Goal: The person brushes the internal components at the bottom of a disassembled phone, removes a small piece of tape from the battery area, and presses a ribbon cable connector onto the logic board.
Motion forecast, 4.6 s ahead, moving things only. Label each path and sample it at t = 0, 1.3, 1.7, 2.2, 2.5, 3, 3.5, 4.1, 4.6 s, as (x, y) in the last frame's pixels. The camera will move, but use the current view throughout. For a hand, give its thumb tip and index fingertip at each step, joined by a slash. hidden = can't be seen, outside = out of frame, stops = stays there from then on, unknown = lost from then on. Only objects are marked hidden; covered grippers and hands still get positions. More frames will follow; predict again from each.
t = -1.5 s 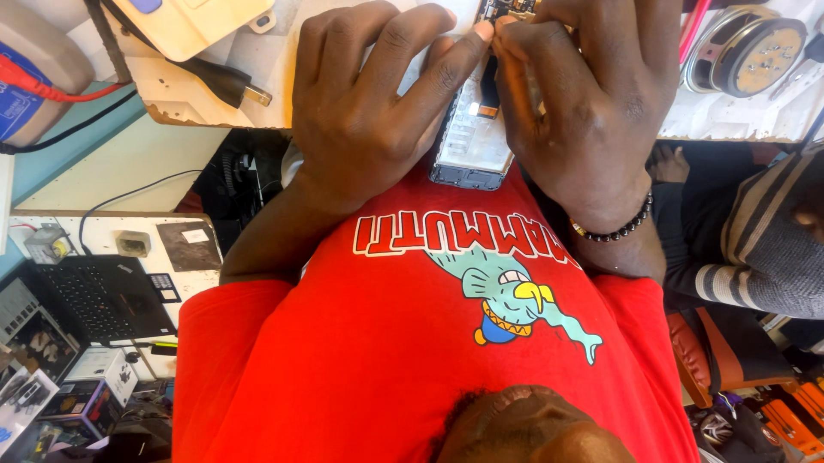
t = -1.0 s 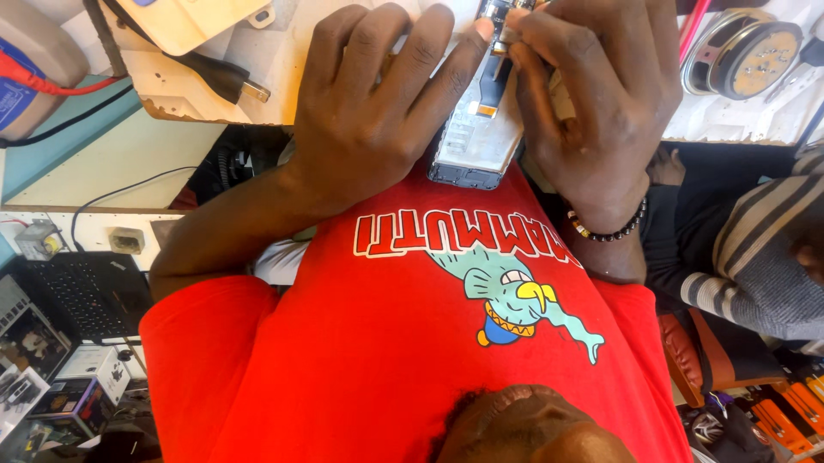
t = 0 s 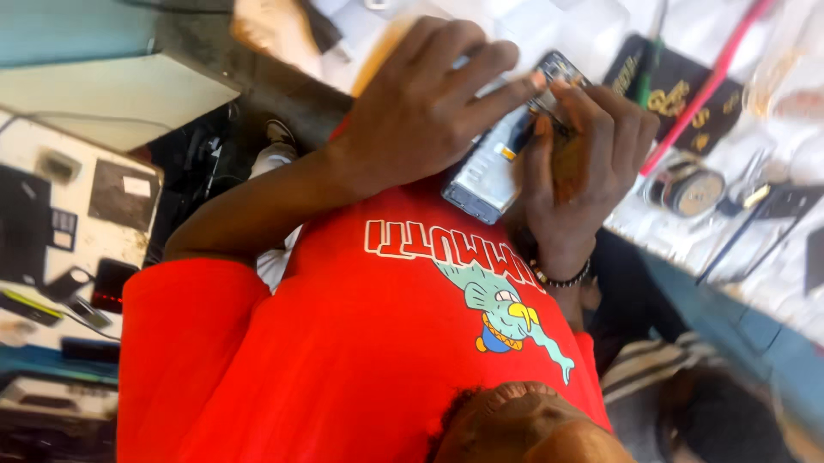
disassembled smartphone: (516, 138) (649, 39) (663, 55) (561, 36) (559, 61) (545, 34) (546, 33) (553, 29) (545, 31)
left hand: (492, 93)/(523, 64) outside outside (516, 1)/outside (484, 25)/(522, 10) outside outside outside (509, 31)/outside
right hand: (540, 128)/(560, 99) (554, 70)/(598, 12) (565, 51)/outside (577, 35)/outside (584, 65)/(608, 55) (558, 43)/(579, 33) (558, 34)/(579, 25) (624, 41)/(644, 40) (597, 47)/(634, 11)

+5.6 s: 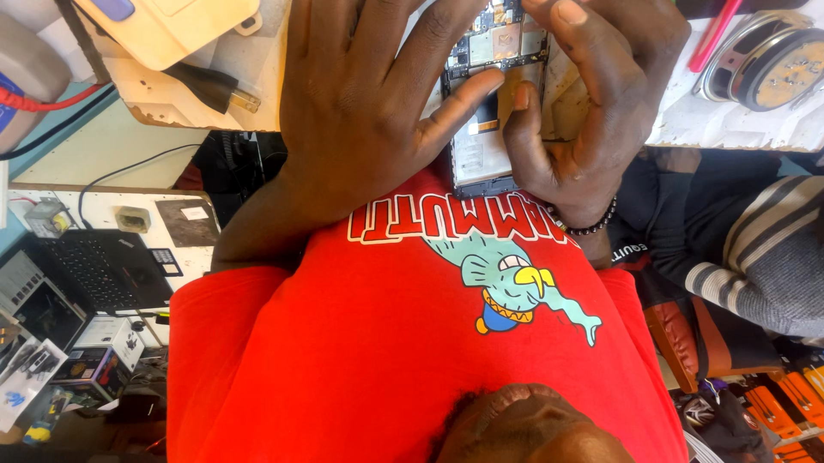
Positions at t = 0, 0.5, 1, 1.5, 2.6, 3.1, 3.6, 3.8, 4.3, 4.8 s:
disassembled smartphone: (492, 87) (495, 83) (499, 75) (497, 71) (508, 90) (494, 101) (487, 90) (485, 85) (477, 84) (476, 82)
left hand: (460, 87)/outside (459, 85)/outside (458, 78)/outside (457, 73)/outside (438, 96)/(449, 24) (457, 115)/(440, 51) (446, 84)/(419, 30) (441, 84)/(415, 27) (432, 85)/(424, 17) (435, 80)/(423, 18)
right hand: (521, 79)/(569, 16) (551, 57)/(615, 10) (574, 68)/(596, 11) (560, 57)/(605, 21) (587, 64)/(613, 38) (548, 69)/(585, 61) (517, 87)/(522, 77) (504, 69)/(513, 62) (501, 69)/(511, 56) (498, 68)/(504, 60)

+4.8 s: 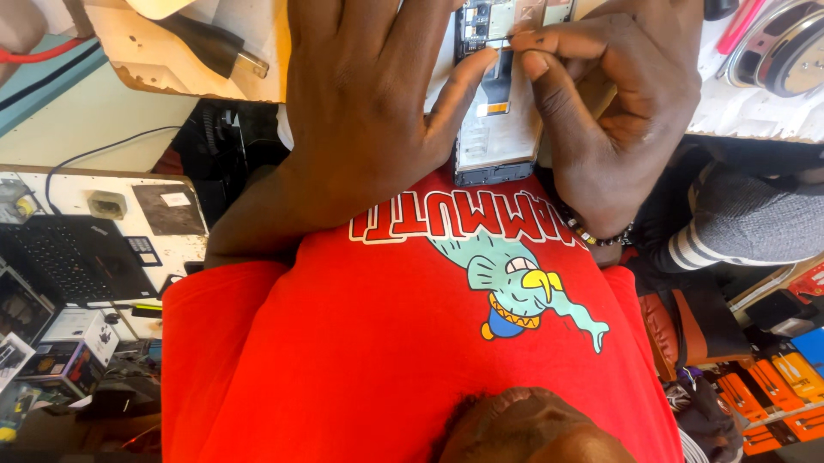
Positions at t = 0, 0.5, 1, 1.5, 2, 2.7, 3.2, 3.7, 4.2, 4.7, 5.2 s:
disassembled smartphone: (505, 72) (504, 69) (506, 70) (499, 69) (495, 63) (495, 63) (498, 62) (502, 64) (502, 62) (512, 62) (518, 61)
left hand: (458, 69)/outside (457, 64)/outside (455, 64)/outside (454, 66)/(439, 12) (456, 60)/(434, 4) (462, 55)/(441, 7) (465, 51)/(442, 3) (465, 61)/outside (460, 68)/outside (456, 63)/outside (471, 67)/(484, 33)
right hand: (529, 56)/(537, 48) (540, 54)/(537, 51) (539, 50)/(557, 49) (533, 37)/(530, 37) (518, 60)/(537, 64) (514, 46)/(527, 36) (521, 32)/(522, 38) (521, 20)/(528, 32) (538, 52)/(540, 54) (556, 59)/(591, 26) (589, 38)/(619, 27)

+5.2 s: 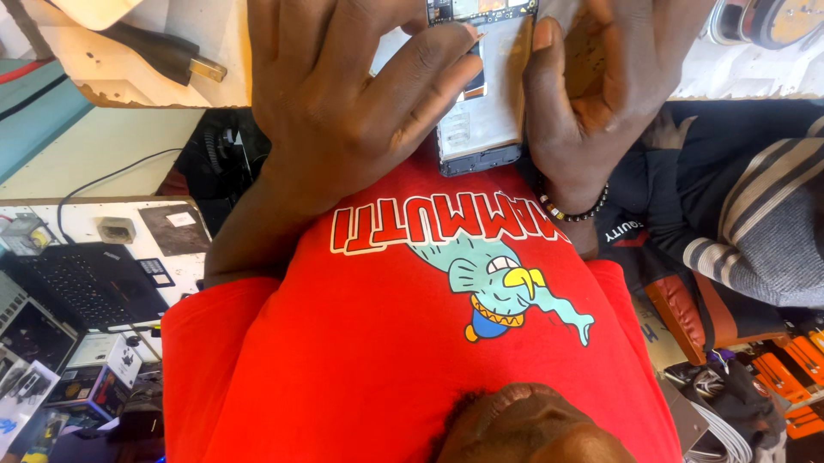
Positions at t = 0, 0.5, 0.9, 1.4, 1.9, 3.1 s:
disassembled smartphone: (482, 58) (479, 58) (467, 68) (467, 71) (474, 64) (478, 67)
left hand: (434, 68)/(439, 34) (439, 87)/(436, 53) (442, 78)/outside (435, 66)/outside (435, 60)/outside (464, 49)/(425, 14)
right hand: (552, 27)/(580, 14) (526, 73)/outside (514, 70)/outside (510, 74)/outside (545, 52)/(557, 30) (541, 59)/(543, 16)

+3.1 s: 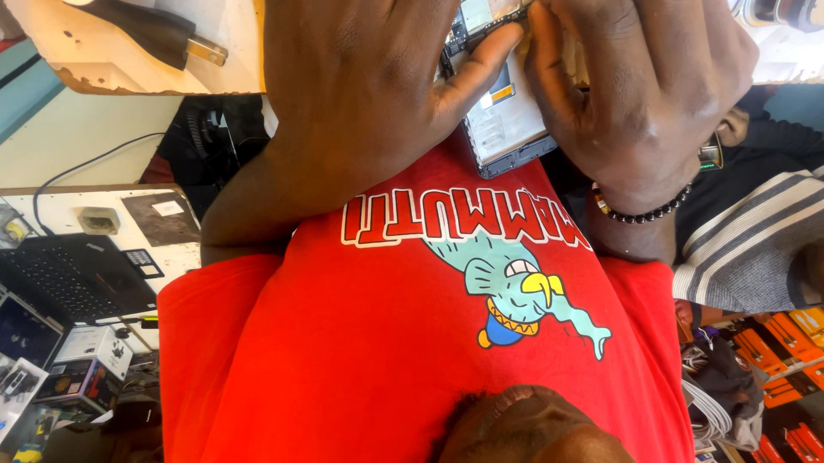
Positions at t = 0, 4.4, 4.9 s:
right hand: (563, 53)/(571, 8) (581, 70)/(564, 43) (571, 66)/(558, 36)

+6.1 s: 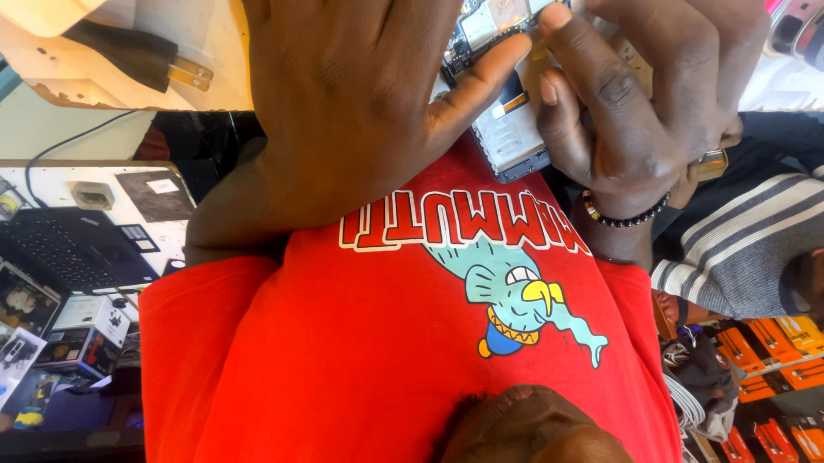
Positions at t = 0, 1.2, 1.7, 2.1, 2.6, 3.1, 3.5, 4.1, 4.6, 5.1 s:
disassembled smartphone: (509, 69) (511, 47) (545, 103) (527, 134) (521, 116) (518, 111) (513, 111) (518, 105) (523, 111) (525, 112)
left hand: (463, 62)/(431, 6) (434, 94)/outside (432, 126)/(467, 71) (409, 155)/(405, 86) (393, 137)/(417, 58) (401, 128)/(424, 60) (401, 121)/(419, 67) (407, 116)/(437, 56) (458, 117)/(492, 65) (454, 101)/(501, 49)
right hand: (540, 82)/(550, 15) (547, 48)/outside (572, 117)/(582, 44) (552, 149)/(585, 106) (550, 114)/(599, 101) (556, 108)/(602, 102) (551, 104)/(600, 100) (548, 97)/(595, 102) (546, 103)/(591, 104) (543, 104)/(587, 109)

